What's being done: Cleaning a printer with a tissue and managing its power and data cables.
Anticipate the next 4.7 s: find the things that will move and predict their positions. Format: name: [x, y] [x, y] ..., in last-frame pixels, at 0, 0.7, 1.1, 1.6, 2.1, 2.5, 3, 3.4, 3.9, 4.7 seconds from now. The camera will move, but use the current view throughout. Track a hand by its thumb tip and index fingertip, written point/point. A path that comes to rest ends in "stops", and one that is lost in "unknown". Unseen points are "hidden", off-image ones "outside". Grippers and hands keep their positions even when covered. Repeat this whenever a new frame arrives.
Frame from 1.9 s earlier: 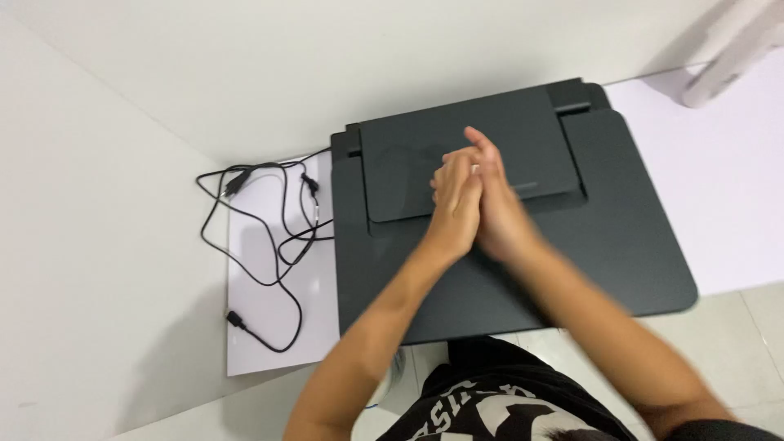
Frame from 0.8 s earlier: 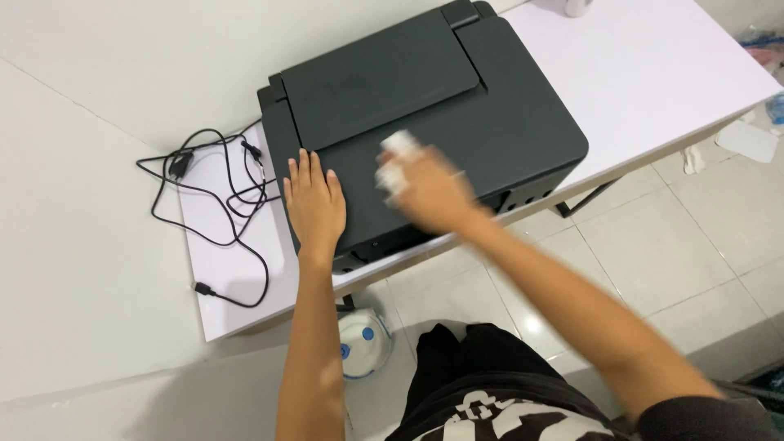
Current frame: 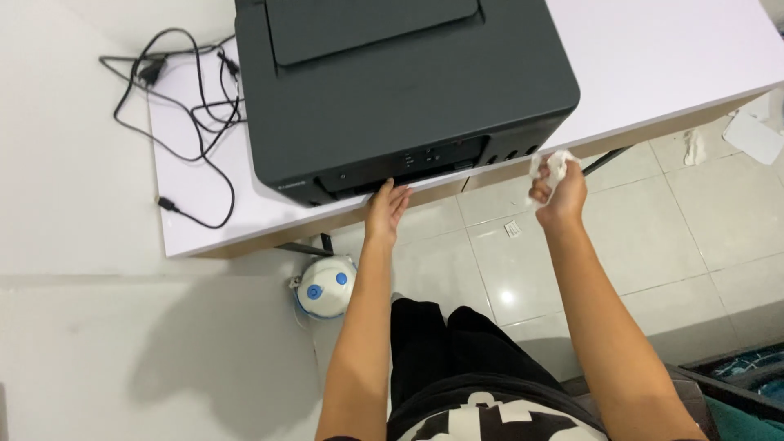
white tissue: [551, 174] [557, 234] [453, 175] [423, 222] [499, 246] [504, 253] [458, 253] [434, 245] [436, 225] [399, 204]
black printer output tray: [410, 180] [421, 201] [407, 215] [407, 209] [418, 205] [415, 202] [410, 194] [414, 194] [404, 201] [426, 200]
left hand: [389, 181]/[397, 182] [407, 236]/[414, 239] [401, 251]/[412, 252] [382, 206]/[380, 191] [416, 217]/[410, 191] [414, 217]/[412, 183] [410, 209]/[413, 203] [410, 215]/[382, 166] [413, 221]/[389, 169] [373, 249]/[415, 241]
right hand: [567, 159]/[551, 161] [571, 209]/[551, 216] [456, 174]/[467, 168] [419, 213]/[423, 213] [504, 220]/[495, 226] [510, 227]/[499, 232] [442, 242]/[437, 210] [421, 227]/[435, 201] [428, 203]/[427, 202] [411, 220]/[404, 192]

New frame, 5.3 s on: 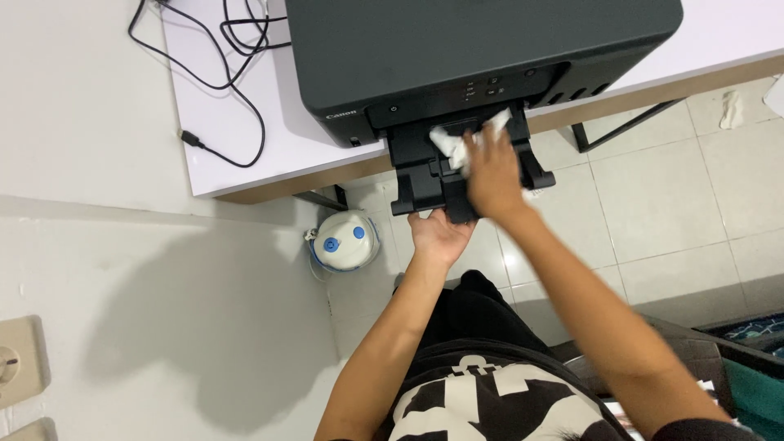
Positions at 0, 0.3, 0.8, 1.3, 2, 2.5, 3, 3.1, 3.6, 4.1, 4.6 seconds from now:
white tissue: [461, 142] [460, 165] [402, 138] [421, 136] [414, 142] [515, 142] [418, 146] [399, 159] [402, 178] [479, 177] [494, 173]
left hand: [408, 204]/[456, 184] [389, 197]/[412, 184] [404, 194]/[412, 185] [402, 190]/[414, 187] [395, 175]/[397, 171] [431, 182]/[414, 152] [381, 176]/[396, 170] [380, 175]/[403, 173] [380, 173]/[404, 172] [414, 178]/[402, 174] [455, 230]/[465, 184]
right hand: [475, 166]/[470, 131] [485, 178]/[463, 161] [417, 143]/[407, 136] [408, 156]/[425, 126] [421, 168]/[408, 134] [520, 175]/[505, 147] [443, 164]/[430, 145] [426, 184]/[409, 157] [425, 191]/[413, 178] [508, 188]/[485, 179] [525, 184]/[502, 170]

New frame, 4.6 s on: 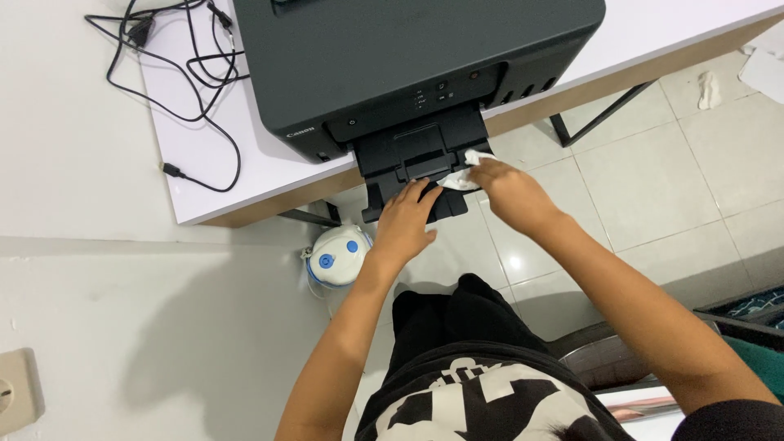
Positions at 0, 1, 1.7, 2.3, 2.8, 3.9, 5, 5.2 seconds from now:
white tissue: [464, 173] [426, 205] [424, 196] [427, 188] [446, 158] [424, 150] [430, 168] [465, 135]
black printer output tray: [426, 162] [436, 158] [436, 161] [443, 158] [458, 148] [460, 151] [445, 158] [438, 159]
left hand: [434, 232]/[438, 186] [428, 207]/[425, 186] [426, 210]/[419, 189] [402, 210]/[442, 213] [410, 182]/[463, 178] [376, 202]/[414, 191] [369, 194]/[405, 197] [423, 195]/[436, 203]
right hand: [495, 180]/[472, 169] [435, 222]/[428, 212] [423, 223]/[426, 198] [436, 202]/[432, 190] [461, 164]/[454, 156] [432, 164]/[426, 153] [449, 174]/[443, 163] [482, 148]/[475, 140]

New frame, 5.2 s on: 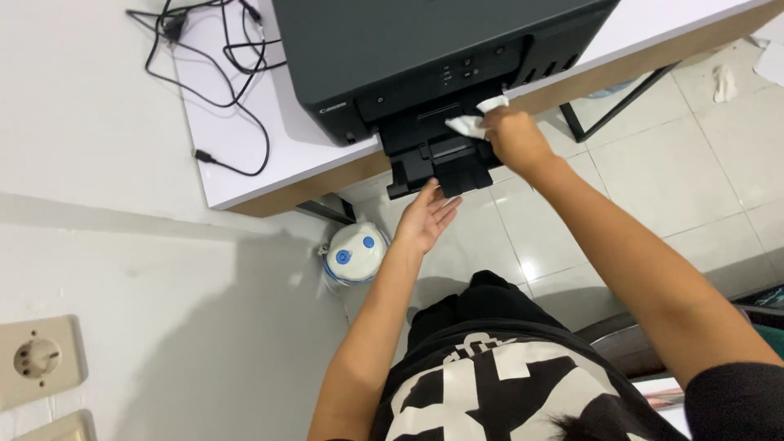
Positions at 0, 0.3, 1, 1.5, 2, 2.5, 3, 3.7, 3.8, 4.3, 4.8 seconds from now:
white tissue: [475, 120] [493, 144] [471, 126] [524, 125] [494, 129] [491, 151] [480, 159] [456, 152] [434, 161] [448, 153] [396, 135]
left hand: [434, 180]/[447, 190] [451, 190]/[452, 194] [451, 190]/[452, 195] [428, 142]/[448, 156] [417, 135]/[430, 163] [424, 151]/[423, 169] [417, 151]/[420, 166] [369, 151]/[377, 150] [375, 159]/[377, 152] [399, 173]/[393, 169] [378, 194]/[389, 197]
right hand: [492, 132]/[485, 124] [511, 158]/[503, 154] [483, 135]/[481, 128] [529, 131]/[534, 127] [503, 141]/[507, 131] [516, 144]/[510, 140] [505, 156]/[493, 159] [475, 174]/[455, 163] [456, 178]/[441, 169] [480, 160]/[461, 158] [399, 153]/[386, 137]

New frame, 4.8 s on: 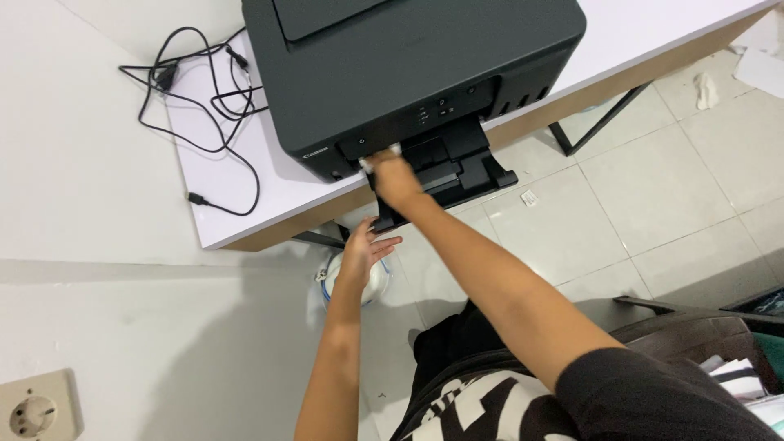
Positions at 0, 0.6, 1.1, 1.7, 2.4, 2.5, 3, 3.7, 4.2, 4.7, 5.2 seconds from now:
white tissue: [380, 157] [424, 144] [464, 132] [479, 119] [483, 163] [513, 175] [484, 197] [502, 142] [369, 175] [358, 67] [339, 134]
black printer output tray: [441, 174] [444, 174] [446, 177] [442, 172] [435, 169] [439, 171] [426, 166] [411, 151] [411, 151] [411, 151] hidden
left hand: [365, 217]/[377, 218] [384, 219]/[386, 219] [390, 202]/[365, 190] [385, 202]/[368, 193] [419, 221]/[374, 186] [421, 232]/[378, 188] [389, 202]/[342, 168] [374, 205]/[370, 191] [355, 210]/[341, 187] [307, 190]/[300, 179] [319, 180]/[302, 156]
right hand: [384, 174]/[370, 160] [380, 165]/[383, 164] [427, 145]/[443, 131] [441, 147]/[451, 123] [504, 187]/[485, 172] [537, 183]/[522, 174] [484, 180]/[489, 169] [516, 148]/[524, 143] [380, 170]/[382, 160] [371, 74]/[372, 55] [337, 156]/[340, 153]

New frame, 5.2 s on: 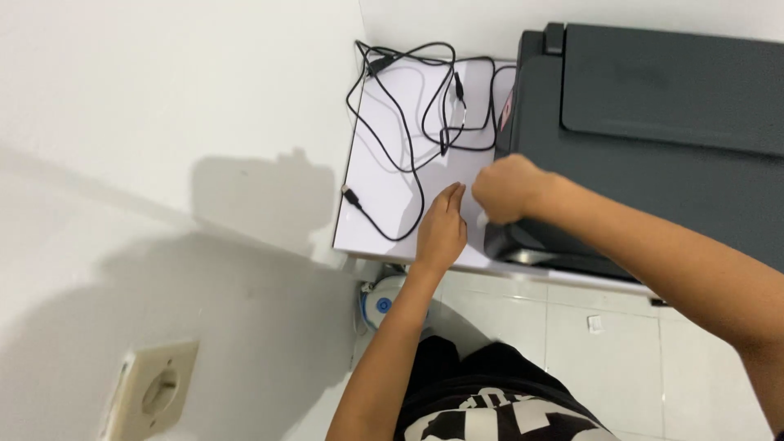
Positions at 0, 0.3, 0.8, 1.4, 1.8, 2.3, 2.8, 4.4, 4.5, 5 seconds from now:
black Canon printer: [649, 153] [649, 153] [649, 153] [649, 153] [649, 153] [650, 163] [640, 184] [588, 168] stops
white tissue: [519, 193] [479, 202] [520, 121] [475, 256] [614, 263] outside outside hidden hidden hidden
black power cable: [451, 137] [451, 137] [451, 137] [451, 137] [451, 137] [451, 137] [451, 137] [405, 125] [402, 126] [396, 121]
left hand: [457, 214]/[459, 183] [456, 201]/[478, 169] [441, 178]/[438, 148] [439, 177]/[437, 149] [453, 182]/[451, 153] [461, 152]/[466, 152] [476, 189]/[475, 178] [476, 193]/[472, 173] [482, 200]/[474, 175] [439, 195]/[436, 192]
right hand: [499, 209]/[500, 206] [488, 239]/[498, 235] [509, 178]/[511, 160] [494, 244]/[489, 237] [474, 236]/[484, 225] outside outside unknown

